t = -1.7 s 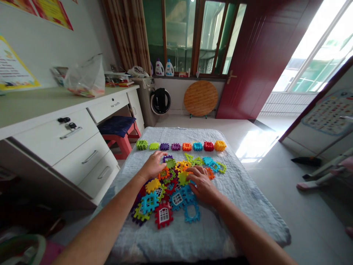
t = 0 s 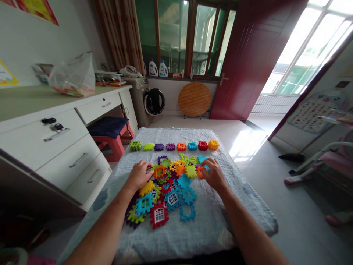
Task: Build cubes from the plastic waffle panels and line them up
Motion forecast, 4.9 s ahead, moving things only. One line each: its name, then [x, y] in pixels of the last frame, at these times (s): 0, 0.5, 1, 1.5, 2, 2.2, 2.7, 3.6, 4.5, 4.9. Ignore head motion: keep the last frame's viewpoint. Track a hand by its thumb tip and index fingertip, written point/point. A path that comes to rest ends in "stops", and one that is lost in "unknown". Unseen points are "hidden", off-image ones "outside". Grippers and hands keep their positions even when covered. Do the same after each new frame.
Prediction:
solid lime green waffle panel: [191, 171] [191, 171] [191, 171] [191, 171] [193, 173] [193, 171] [193, 171] [172, 152] [147, 145] [151, 144]
lime green waffle frame panel: [215, 164] [215, 163] [213, 157] [193, 162] hidden hidden hidden hidden hidden hidden
lime green waffle window panel: [150, 169] [156, 167] [157, 165] [156, 168] [155, 170] [155, 170] [156, 170] [159, 169] stops
left hand: [152, 171]/[152, 168] [153, 172]/[157, 166] [151, 167]/[155, 162] [153, 171]/[157, 167] [151, 175]/[156, 163] [151, 174]/[156, 163] [151, 171]/[155, 162] [138, 165]/[140, 160] [138, 167]/[141, 163] [139, 167]/[141, 164]
right hand: [206, 170]/[201, 168] [218, 170]/[215, 159] [218, 160]/[217, 155] [194, 168]/[192, 167] [199, 180]/[192, 164] [199, 177]/[191, 165] [199, 177]/[190, 164] [170, 158]/[168, 146] [147, 150]/[147, 140] [164, 147]/[165, 137]

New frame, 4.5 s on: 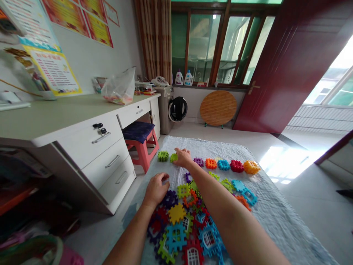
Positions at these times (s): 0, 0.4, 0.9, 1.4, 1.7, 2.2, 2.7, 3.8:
left hand: [167, 183]/[170, 178] [167, 182]/[169, 179] [170, 184]/[171, 180] [177, 187]/[177, 182] [180, 186]/[181, 182] [173, 181]/[174, 176] [176, 181]/[178, 175] [173, 183]/[173, 176]
right hand: [175, 163]/[175, 151] [195, 164]/[196, 152] [248, 180]/[246, 177] [251, 174]/[248, 173] [252, 172]/[249, 172] [251, 175]/[248, 175] [256, 181]/[253, 178] unknown

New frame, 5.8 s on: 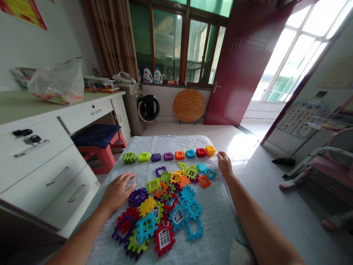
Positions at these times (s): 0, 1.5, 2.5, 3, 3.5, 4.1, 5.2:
light blue waffle panel: [202, 168] [202, 168] [202, 168] [202, 168] [203, 167] [211, 161] [209, 170]
right hand: [219, 155]/[217, 152] [213, 160]/[210, 159] [213, 160]/[210, 159] [209, 161]/[207, 160] [200, 171]/[200, 163] [207, 167]/[206, 159] [217, 183]/[212, 175]

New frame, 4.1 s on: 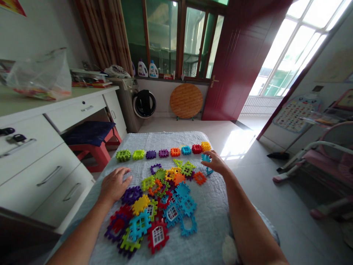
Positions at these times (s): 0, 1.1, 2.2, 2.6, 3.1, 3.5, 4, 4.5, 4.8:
light blue waffle panel: [206, 158] [204, 167] [206, 168] [206, 168] [205, 167] [178, 150] [184, 144] [185, 149] [185, 149]
light blue waffle frame panel: [210, 171] [210, 171] [213, 179] [209, 165] [205, 165] [178, 148] [184, 143] [185, 148] [185, 147]
right hand: [203, 163]/[202, 155] [212, 179]/[208, 172] [213, 186]/[212, 176] [210, 173]/[208, 164] [208, 172]/[206, 163] [180, 156]/[178, 147] [186, 149]/[183, 141] [188, 153]/[185, 146] [188, 153]/[185, 146]

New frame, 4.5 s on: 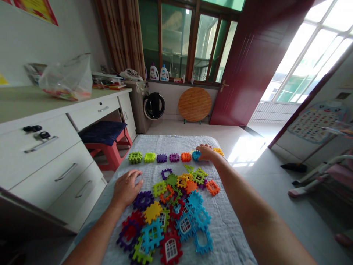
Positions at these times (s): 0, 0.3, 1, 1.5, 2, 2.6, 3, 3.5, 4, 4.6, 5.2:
orange waffle frame panel: [212, 188] [212, 188] [212, 188] [212, 188] [212, 188] [212, 188] [212, 188] [212, 188] [213, 187] [214, 178] [193, 186]
right hand: [200, 160]/[196, 152] [199, 159]/[196, 151] [198, 160]/[194, 152] [212, 162]/[202, 146] [211, 160]/[201, 148] [210, 161]/[201, 148] [214, 151]/[209, 138] [221, 179]/[216, 178] [216, 184]/[213, 180] [211, 182]/[212, 176] [191, 193]/[191, 179]

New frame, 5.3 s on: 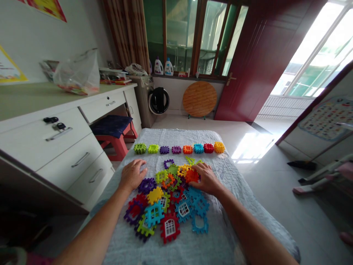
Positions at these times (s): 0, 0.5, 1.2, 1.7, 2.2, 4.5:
orange waffle frame panel: [192, 175] [191, 176] [216, 170] [216, 171] [214, 165] [188, 147]
solid orange waffle panel: [191, 177] [191, 177] [216, 171] [215, 172] [214, 167] [188, 149]
yellow waffle frame panel: hidden hidden [184, 170] [184, 170] [184, 170] [214, 172]
right hand: [190, 184]/[190, 170] [190, 185]/[189, 174] [213, 175]/[213, 167] [214, 176]/[213, 169] [212, 171]/[212, 163] [216, 172]/[214, 170]

